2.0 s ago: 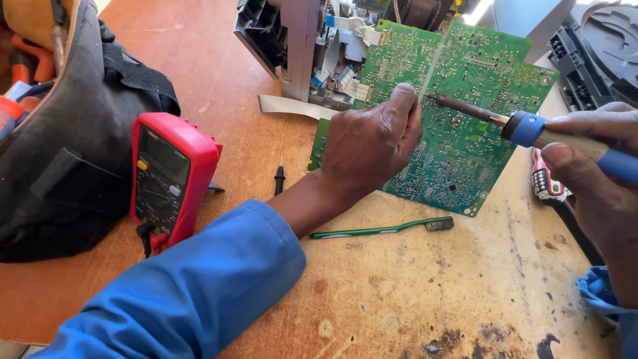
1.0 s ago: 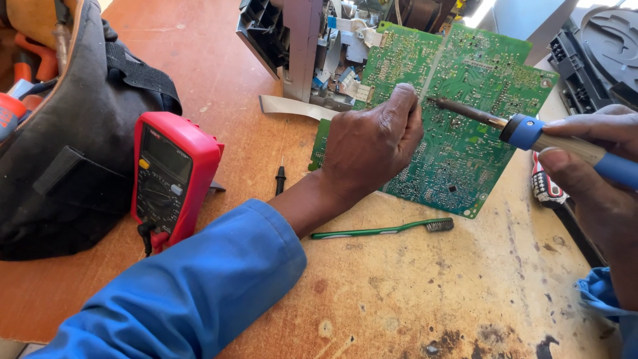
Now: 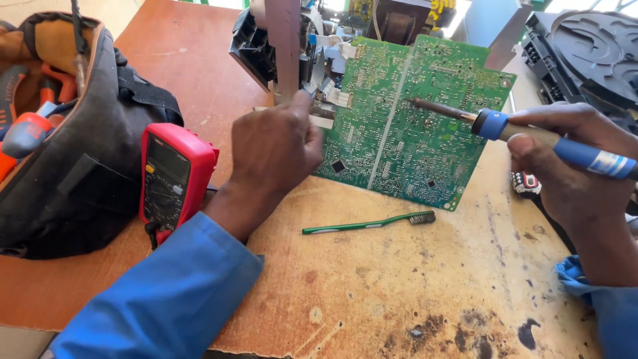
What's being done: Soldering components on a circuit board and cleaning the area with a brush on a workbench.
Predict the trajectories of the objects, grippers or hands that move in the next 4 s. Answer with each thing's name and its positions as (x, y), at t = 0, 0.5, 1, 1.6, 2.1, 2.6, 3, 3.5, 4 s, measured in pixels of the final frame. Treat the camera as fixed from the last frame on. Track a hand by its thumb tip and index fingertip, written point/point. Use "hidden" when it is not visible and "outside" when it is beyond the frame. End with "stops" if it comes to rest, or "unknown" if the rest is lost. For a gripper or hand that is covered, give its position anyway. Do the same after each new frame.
blue-handled soldering iron: (508, 131) (508, 133) (502, 137) (498, 141) (497, 143) (496, 146) (531, 144) (511, 143) (493, 144)
green toothbrush: (371, 224) (371, 224) (381, 222) (372, 141) (376, 114) (382, 116) (364, 152) (360, 168) (369, 170)
left hand: (303, 128)/(300, 120) (290, 119)/(286, 112) (399, 236)/(376, 214) (366, 147)/(353, 151) (373, 121)/(372, 143) (379, 117)/(363, 150) (359, 156)/(345, 184) (357, 169)/(335, 190) (366, 172)/(339, 190)
right hand: (510, 137)/(518, 115) (513, 133)/(516, 121) (499, 143)/(511, 123) (500, 143)/(511, 128) (491, 152)/(505, 134) (491, 154)/(505, 136) (544, 139)/(542, 131) (512, 148)/(524, 125) (495, 150)/(502, 127)

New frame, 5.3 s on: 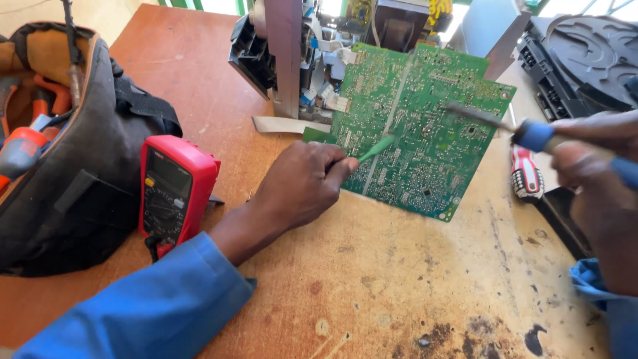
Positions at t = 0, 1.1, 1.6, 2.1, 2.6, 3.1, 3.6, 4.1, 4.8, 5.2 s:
blue-handled soldering iron: (546, 141) (500, 151) (501, 150) (493, 154) (490, 153) (490, 157) (519, 139) (504, 132) (510, 158) (508, 157)
green toothbrush: (359, 161) (363, 148) (370, 171) (372, 173) (372, 174) (363, 144) (370, 180) (341, 123) (390, 185) (389, 186)
left hand: (355, 160)/(337, 181) (359, 149)/(337, 170) (365, 170)/(336, 190) (368, 173)/(339, 191) (368, 175)/(346, 188) (358, 144)/(338, 168) (367, 176)/(360, 190) (337, 127)/(330, 138) (386, 188)/(378, 187) (385, 189)/(375, 187)
right hand: (569, 145)/(554, 126) (502, 161)/(507, 134) (503, 157)/(510, 133) (494, 162)/(502, 135) (490, 161)/(497, 135) (490, 163)/(494, 140) (534, 152)/(537, 121) (512, 153)/(513, 118) (521, 177)/(515, 140) (516, 175)/(510, 142)

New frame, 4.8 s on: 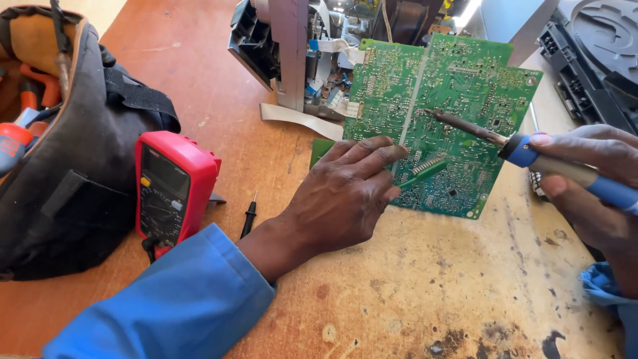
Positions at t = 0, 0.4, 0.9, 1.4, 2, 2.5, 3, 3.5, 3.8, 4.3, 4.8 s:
blue-handled soldering iron: (533, 157) (530, 155) (528, 156) (527, 152) (518, 158) (514, 164) (518, 161) (520, 151) (526, 148) (581, 141) (545, 148)
green toothbrush: (401, 185) (400, 186) (399, 185) (398, 187) (398, 186) (397, 188) (398, 185) (398, 184) (386, 130) (379, 175) (392, 189)
left hand: (397, 189)/(387, 187) (395, 190)/(385, 187) (396, 189)/(384, 189) (394, 190)/(382, 190) (395, 189)/(385, 188) (394, 191)/(385, 189) (395, 190)/(384, 189) (397, 188)/(389, 182) (381, 137)/(359, 162) (372, 177)/(353, 195) (387, 188)/(363, 198)
right hand: (545, 178)/(539, 137) (539, 176)/(533, 139) (537, 179)/(528, 141) (538, 167)/(529, 134) (534, 179)/(520, 147) (523, 190)/(511, 152) (529, 182)/(517, 149) (532, 169)/(517, 135) (539, 162)/(519, 134) (610, 159)/(583, 120) (562, 161)/(551, 125)

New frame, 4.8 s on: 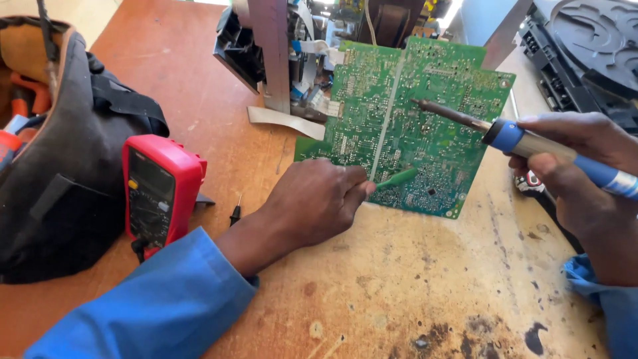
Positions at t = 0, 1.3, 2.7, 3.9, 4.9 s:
blue-handled soldering iron: (520, 144) (499, 151) (494, 154) (501, 155) (489, 161)
green toothbrush: (377, 186) (352, 137) (358, 133) (375, 184) (380, 185)
left hand: (372, 186)/(350, 196) (345, 142)/(330, 165) (352, 138)/(333, 160) (370, 185)/(349, 194) (374, 188)/(379, 180)
right hand: (535, 155)/(526, 121) (510, 163)/(501, 133) (505, 170)/(495, 137) (514, 173)/(507, 135) (501, 187)/(485, 151)

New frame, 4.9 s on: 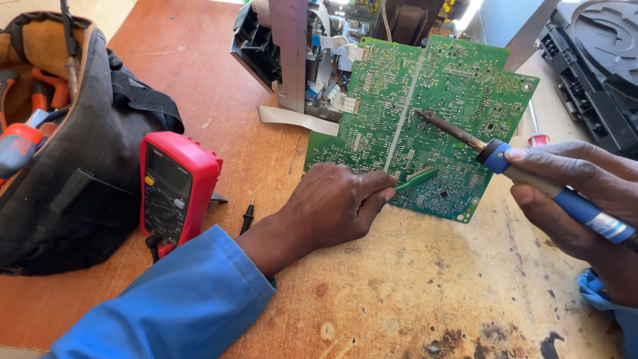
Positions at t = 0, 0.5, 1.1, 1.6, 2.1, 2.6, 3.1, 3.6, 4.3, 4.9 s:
blue-handled soldering iron: (511, 167) (514, 164) (549, 149) (500, 181) (499, 180) (499, 176) (558, 142) (553, 116) (575, 81) (563, 102)
green toothbrush: (396, 188) (385, 124) (376, 169) (392, 197) (393, 196) (393, 195) (391, 183) (330, 125) (356, 119) (318, 86)
green circuit board: (422, 129) (421, 132) (421, 132) (415, 143) (419, 140) (419, 137) (416, 142) (412, 146) (432, 119) (424, 135)
left hand: (390, 191)/(394, 183) (380, 128)/(369, 135) (370, 173)/(356, 176) (386, 197)/(373, 193) (389, 197)/(377, 194) (386, 196)/(379, 192) (386, 186)/(375, 188) (326, 121)/(329, 141) (350, 124)/(352, 134) (312, 90)/(306, 114)
right hand: (524, 194)/(508, 156) (525, 185)/(512, 150) (566, 168)/(559, 131) (504, 202)/(495, 171) (509, 215)/(486, 169) (501, 200)/(490, 166) (564, 183)/(576, 118) (477, 164)/(531, 133) (501, 124)/(545, 99) (494, 151)/(536, 117)

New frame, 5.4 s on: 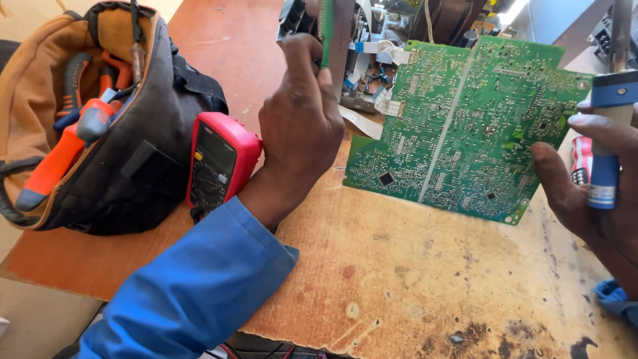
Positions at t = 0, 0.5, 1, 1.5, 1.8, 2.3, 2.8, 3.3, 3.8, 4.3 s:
blue-handled soldering iron: (613, 105) (609, 111) (607, 114) (596, 120) (588, 122) (594, 128) (582, 133) (523, 157) (517, 165) (540, 150)
green toothbrush: (325, 66) (319, 51) (339, 66) (318, 132) (323, 137) stops
left hand: (322, 75)/(316, 61) (299, 86)/(310, 65) (315, 109)/(343, 95) (324, 146)/(334, 146) (323, 149)/(334, 151) (333, 152)/(339, 147) (372, 103)/(383, 93) (447, 198)/(482, 143) (458, 194)/(464, 189) (454, 183)/(442, 189)
right hand: (539, 153)/(582, 124) (539, 164)/(584, 129) (538, 159)/(575, 137) (528, 168)/(563, 146) (525, 168)/(558, 147) (533, 175)/(569, 153) (555, 178)/(562, 155) (475, 192)/(515, 178) (487, 197)/(503, 180) (501, 187)/(529, 178)

